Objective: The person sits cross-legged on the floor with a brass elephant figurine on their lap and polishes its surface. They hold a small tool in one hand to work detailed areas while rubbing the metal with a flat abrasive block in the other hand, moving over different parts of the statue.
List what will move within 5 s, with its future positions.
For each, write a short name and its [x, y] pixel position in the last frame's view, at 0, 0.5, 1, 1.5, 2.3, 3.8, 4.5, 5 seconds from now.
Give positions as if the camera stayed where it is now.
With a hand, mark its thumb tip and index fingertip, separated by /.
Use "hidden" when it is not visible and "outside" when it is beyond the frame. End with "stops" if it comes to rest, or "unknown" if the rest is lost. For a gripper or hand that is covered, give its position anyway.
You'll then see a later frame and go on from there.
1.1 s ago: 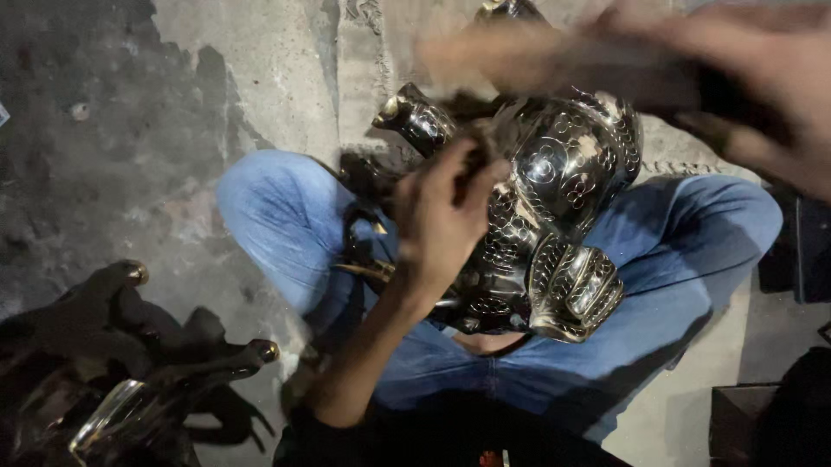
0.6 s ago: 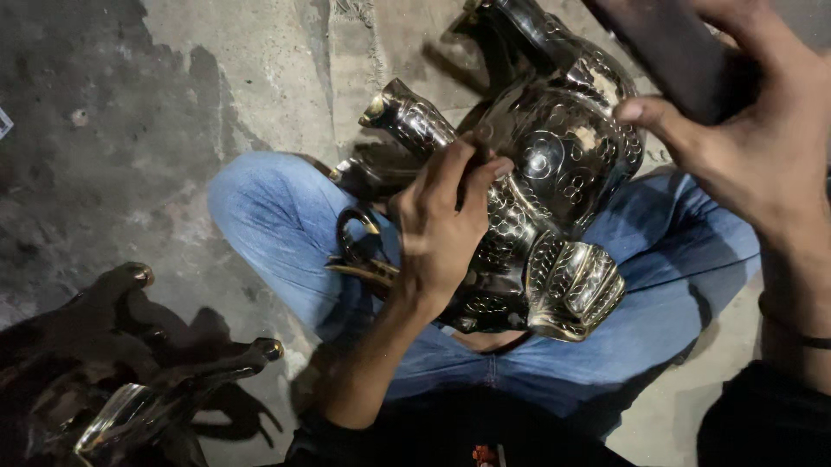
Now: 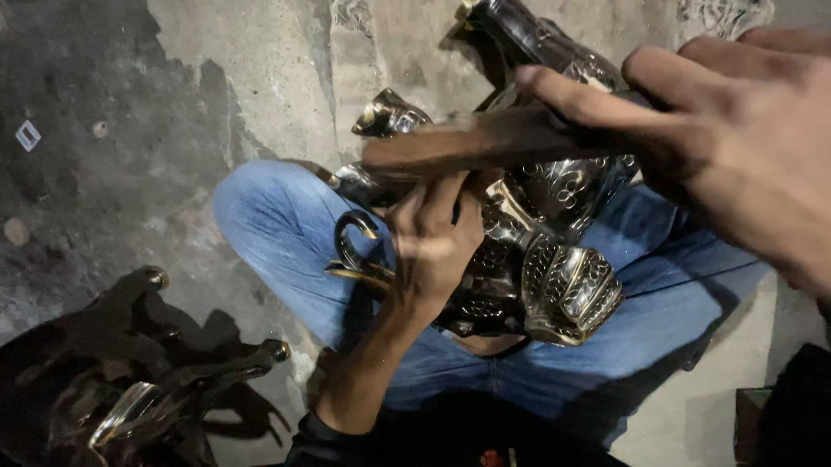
flat wooden block: [513, 139] [466, 85] [525, 66] [604, 38] [753, 93] [688, 221] [715, 178] [714, 117]
small metal chisel with red tip: hidden hidden [489, 134] [508, 110] [519, 101] [575, 197] [566, 160] [564, 158]
engraved brass elephant figurine: [526, 218] [527, 218] [529, 213] [529, 205] [535, 204] [531, 221] [533, 213] [533, 212]
left hand: [478, 175]/[472, 155] [477, 163]/[467, 142] [493, 147]/[479, 126] [516, 145]/[503, 125] [530, 146]/[530, 117] [541, 202]/[600, 193] [538, 174]/[590, 145] [542, 176]/[587, 143]
right hand: [641, 130]/[567, 70] [637, 109]/[553, 59] [626, 90]/[567, 11] [645, 90]/[635, 24] [664, 168]/[780, 81] [619, 302]/[725, 244] [635, 267]/[734, 204] [664, 220]/[734, 165]

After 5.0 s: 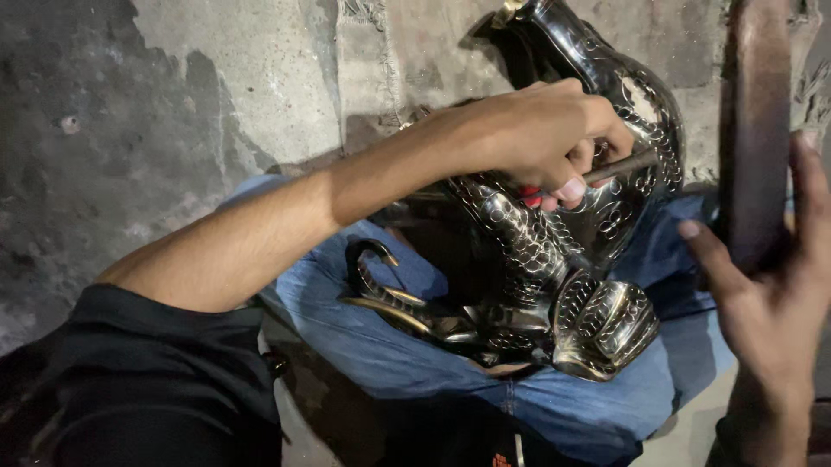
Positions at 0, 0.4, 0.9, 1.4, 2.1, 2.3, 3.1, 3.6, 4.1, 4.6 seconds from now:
flat wooden block: [757, 136] [665, 122] [737, 75] [642, 94] [726, 49] [792, 14] [719, 5] [673, 19] [538, 150] [487, 254]
small metal chisel with red tip: [595, 175] [590, 157] [570, 140] [569, 136] [564, 118] [566, 114] [535, 121] [499, 150] hidden hidden
engraved brass elephant figurine: [558, 231] [557, 229] [558, 224] [550, 222] [552, 215] [552, 218] [555, 224] [551, 234] [555, 237] [553, 206]
left hand: [571, 193]/[620, 158] [562, 168]/[610, 125] [567, 164]/[563, 151] [563, 157]/[586, 100] [550, 151]/[561, 97] [555, 150]/[568, 88] [519, 151]/[529, 113] [507, 174]/[498, 152] [506, 185]/[490, 164] [502, 219]/[511, 192]
right hand: [695, 242]/[773, 188] [661, 221]/[702, 115] [692, 160]/[777, 46] [676, 189]/[659, 76] [701, 132]/[734, 7] [721, 86]/outside [699, 113]/[638, 18] [650, 110]/[598, 13] [634, 161]/[521, 118] [684, 249]/[537, 242]

